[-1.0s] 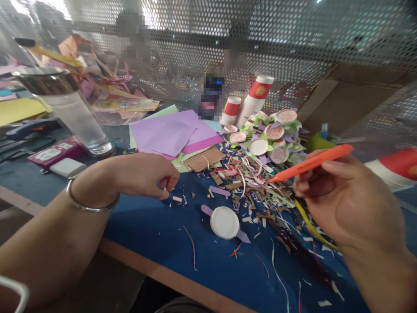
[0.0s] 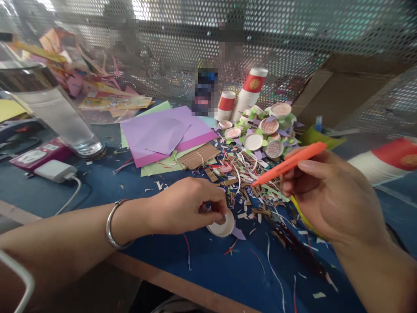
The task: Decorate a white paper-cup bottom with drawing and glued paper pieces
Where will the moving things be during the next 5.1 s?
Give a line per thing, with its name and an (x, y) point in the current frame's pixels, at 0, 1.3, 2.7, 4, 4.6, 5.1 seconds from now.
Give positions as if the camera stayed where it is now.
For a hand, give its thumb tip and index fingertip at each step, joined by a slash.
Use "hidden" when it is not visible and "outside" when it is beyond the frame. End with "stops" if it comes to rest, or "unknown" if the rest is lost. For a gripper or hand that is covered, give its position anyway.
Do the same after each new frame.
orange highlighter pen: (289, 164) (255, 196) (250, 200) (244, 200) (265, 194) (243, 217)
left hand: (219, 217)/(226, 219) (204, 249)/(213, 226) (207, 250)/(217, 225) (206, 250)/(217, 226) (242, 233)/(217, 228) (236, 183)/(222, 223)
right hand: (293, 165)/(292, 165) (256, 193)/(250, 196) (249, 197)/(245, 201) (244, 199)/(239, 198) (264, 189)/(260, 191) (241, 216)/(234, 218)

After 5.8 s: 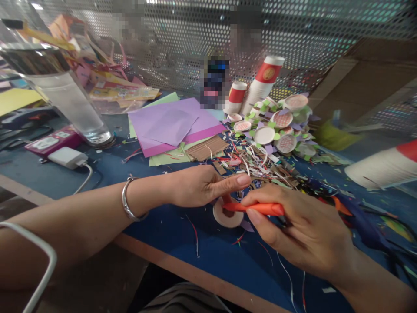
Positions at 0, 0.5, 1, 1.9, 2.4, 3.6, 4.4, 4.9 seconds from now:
orange highlighter pen: (253, 208) (257, 213) (259, 213) (270, 210) (268, 206) (260, 210) (266, 206) (271, 202)
left hand: (254, 183)/(232, 217) (258, 184)/(234, 217) (237, 204)/(226, 213) (228, 209)/(230, 207) (224, 199)/(231, 200) (227, 209)/(231, 203) (231, 214)/(228, 202) (227, 208)/(230, 205)
right hand: (251, 211)/(245, 210) (259, 211)/(250, 215) (261, 209)/(252, 214) (268, 204)/(262, 211) (264, 202)/(258, 208) (260, 205)/(254, 212) (265, 200)/(258, 205) (270, 197)/(262, 201)

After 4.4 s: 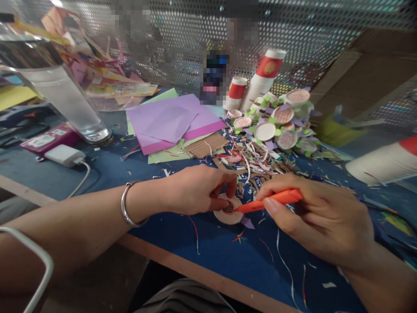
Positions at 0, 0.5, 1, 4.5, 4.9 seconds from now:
orange highlighter pen: (268, 203) (272, 198) (275, 198) (259, 204) (257, 206)
left hand: (232, 211)/(229, 199) (228, 205)/(230, 202) (233, 220)/(234, 211) (229, 231)/(235, 191) (230, 232)/(234, 194)
right hand: (267, 196)/(259, 201) (272, 193)/(264, 197) (272, 192)/(269, 199) (254, 204)/(247, 202) unknown

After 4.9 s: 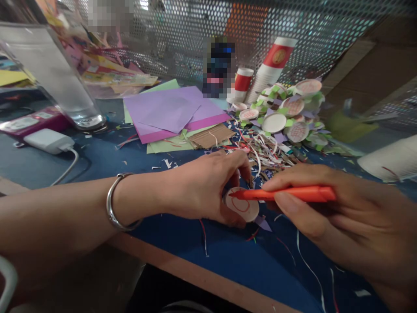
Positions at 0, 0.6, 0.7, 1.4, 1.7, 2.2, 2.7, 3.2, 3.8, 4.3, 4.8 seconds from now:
orange highlighter pen: (285, 195) (282, 199) (281, 198) (289, 205) (287, 202) (294, 200) (299, 205) (299, 204) (301, 198) (304, 197) (303, 192)
left hand: (246, 230)/(249, 185) (251, 231)/(250, 185) (248, 230)/(249, 186) (242, 227)/(249, 184) (240, 224)/(251, 183) (238, 223)/(249, 186) (235, 219)/(251, 188) (234, 218)/(252, 189) (229, 220)/(250, 192) (227, 219)/(249, 191) (227, 218)/(246, 195)

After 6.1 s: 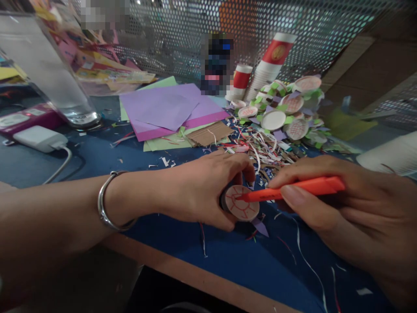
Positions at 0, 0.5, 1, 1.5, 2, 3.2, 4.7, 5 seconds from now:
orange highlighter pen: (292, 190) (299, 192) (292, 187) (299, 193) (294, 188) (295, 188) (299, 195) (302, 191)
right hand: (285, 186)/(277, 191) (288, 183)/(280, 190) (283, 183)/(274, 182) (286, 185)/(279, 191) (285, 183)/(278, 186) (284, 183)/(280, 186) (286, 189)/(278, 196) (292, 183)/(285, 188)

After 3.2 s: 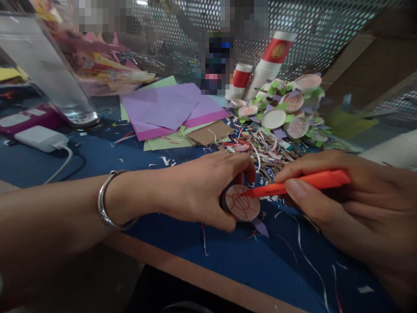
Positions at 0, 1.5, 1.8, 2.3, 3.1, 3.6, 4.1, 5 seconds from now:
orange highlighter pen: (296, 185) (301, 192) (304, 188) (304, 187) (306, 190) (298, 183) (295, 183) (294, 182)
right hand: (286, 180)/(282, 184) (288, 186)/(280, 193) (293, 180)/(287, 185) (290, 182)/(285, 182) (291, 184)/(284, 189) (283, 178)/(280, 178) (282, 180)/(278, 180) (279, 180)/(274, 176)

